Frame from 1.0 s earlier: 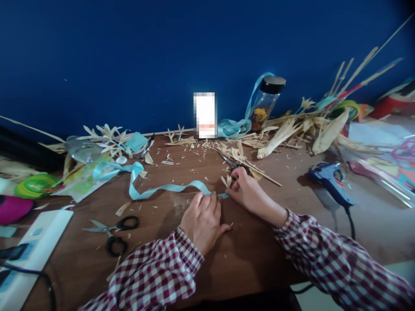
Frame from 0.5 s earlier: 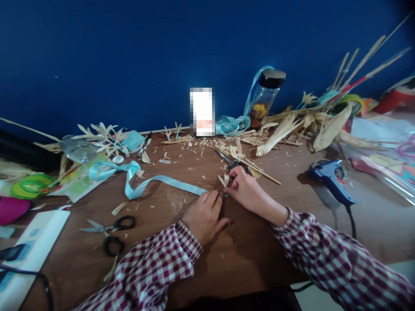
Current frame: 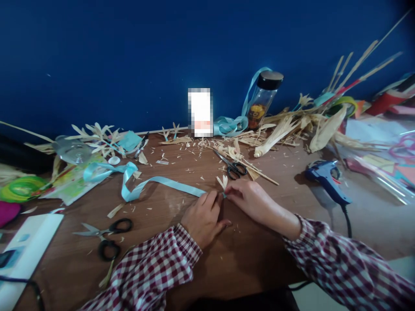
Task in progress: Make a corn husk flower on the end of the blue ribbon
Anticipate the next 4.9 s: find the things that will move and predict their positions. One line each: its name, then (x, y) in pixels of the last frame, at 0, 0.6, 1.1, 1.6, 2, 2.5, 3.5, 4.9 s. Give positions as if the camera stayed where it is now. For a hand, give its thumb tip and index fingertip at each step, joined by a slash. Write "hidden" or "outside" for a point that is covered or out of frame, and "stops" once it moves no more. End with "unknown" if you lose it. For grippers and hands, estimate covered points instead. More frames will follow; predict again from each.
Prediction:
blue hot glue gun: (326, 177) (326, 177) (326, 177) (326, 177) (329, 176) (362, 166) (254, 196) (261, 194)
left hand: (230, 221)/(223, 197) (221, 220)/(219, 200) (222, 220)/(220, 201) (225, 221)/(220, 200) (227, 220)/(221, 200) (224, 219)/(221, 200) stops
right hand: (231, 194)/(226, 194) (230, 196)/(224, 197) (243, 198)/(237, 193) (345, 190)/(341, 187) (328, 188)/(336, 181) (357, 185)/(358, 174) (268, 208)/(264, 214) (276, 209)/(274, 218)

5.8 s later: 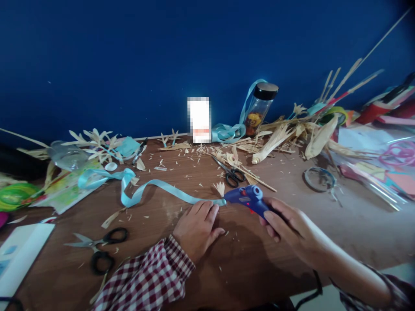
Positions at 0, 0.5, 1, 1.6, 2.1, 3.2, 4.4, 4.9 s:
blue hot glue gun: (249, 198) (244, 199) (247, 198) (247, 202) (250, 202) (252, 197) (258, 196) (255, 200)
right hand: (263, 213)/(261, 221) (261, 213)/(259, 221) (263, 214)/(264, 223) (264, 213)/(264, 224) (267, 213)/(261, 218) (269, 207)/(260, 207) (270, 207)/(263, 213) (271, 212)/(265, 217)

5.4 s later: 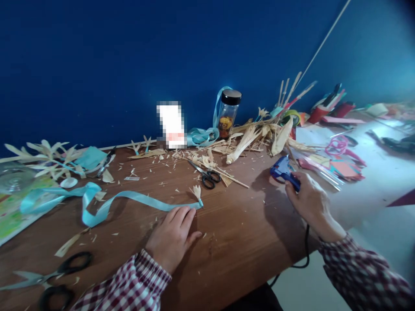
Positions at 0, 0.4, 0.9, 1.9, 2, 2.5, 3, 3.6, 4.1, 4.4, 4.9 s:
light blue satin ribbon: (126, 194) (124, 193) (125, 193) (124, 193) (124, 193) (128, 193) (130, 199) (131, 202) stops
small corn husk flower: (196, 193) (196, 193) (193, 194) (190, 195) (191, 193) (193, 195) (190, 203) (189, 207) (190, 208) (186, 206) (190, 204)
left hand: (198, 231)/(195, 211) (197, 232)/(195, 211) (196, 234)/(195, 213) (185, 212)/(190, 210) (183, 208)/(188, 205) (189, 210)/(193, 213) (189, 222)/(194, 221) (194, 222)/(193, 229) (195, 223)/(193, 227) (191, 224)/(190, 226) (194, 224)/(194, 224)
right hand: (288, 183)/(291, 174) (267, 184)/(266, 179) (199, 193)/(201, 198) (191, 202)/(194, 197) (190, 202)/(195, 196) (191, 201)/(197, 196) (192, 211)/(192, 206) (192, 216)/(190, 211) (193, 215)/(190, 209) (192, 219)/(190, 213) (192, 216)/(195, 216)

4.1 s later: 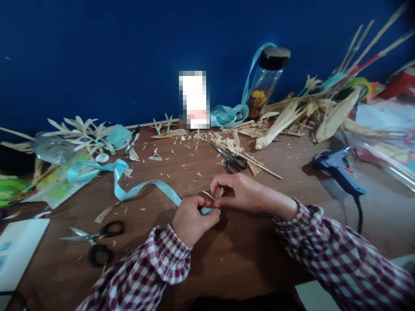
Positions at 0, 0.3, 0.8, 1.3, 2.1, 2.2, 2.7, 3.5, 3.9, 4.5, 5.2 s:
small corn husk flower: (215, 194) (212, 193) (215, 191) (214, 189) (216, 186) stops
right hand: (218, 203)/(215, 196) (218, 207)/(215, 200) (217, 204)/(220, 203) (219, 200)/(221, 201) (217, 199)/(222, 199) (217, 198)/(221, 198) (215, 197)/(220, 197) (212, 198)/(220, 197) (208, 199)/(220, 198) (213, 199)/(219, 202) (213, 197)/(216, 201)

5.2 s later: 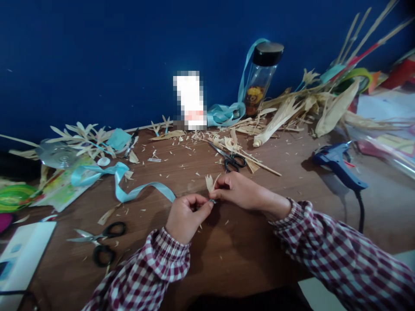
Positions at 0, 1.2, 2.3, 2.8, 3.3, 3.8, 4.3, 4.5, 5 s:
light blue satin ribbon: (156, 184) (151, 187) (147, 187) (147, 186) (145, 184) stops
left hand: (214, 204)/(210, 209) (210, 199)/(208, 203) (205, 200)/(205, 203) (208, 198)/(209, 198) (205, 202)/(208, 197) (207, 202)/(208, 200) (205, 205)/(206, 206) (206, 205)/(207, 206) (211, 205)/(214, 203)
right hand: (210, 196)/(214, 200) (210, 195)/(211, 200) (206, 194)/(211, 203) (209, 190)/(213, 193) (218, 193)/(214, 181) (221, 197)/(212, 196) (223, 199)/(213, 196) (250, 202)/(240, 196) (342, 174)/(349, 164)

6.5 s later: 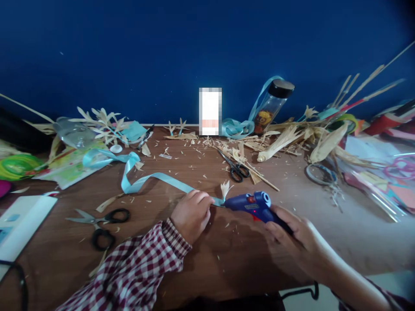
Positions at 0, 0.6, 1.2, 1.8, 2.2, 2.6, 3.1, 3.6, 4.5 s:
blue hot glue gun: (254, 206) (258, 205) (259, 206) (254, 201) (253, 198) (250, 197) (253, 195) (250, 199) (254, 202)
right hand: (269, 223)/(263, 220) (272, 226)/(269, 220) (272, 226)/(266, 219) (265, 218)/(260, 209) (265, 219)/(260, 211) (261, 215)/(256, 207) (264, 214)/(259, 206) (263, 205)/(263, 221) (266, 204)/(269, 228)

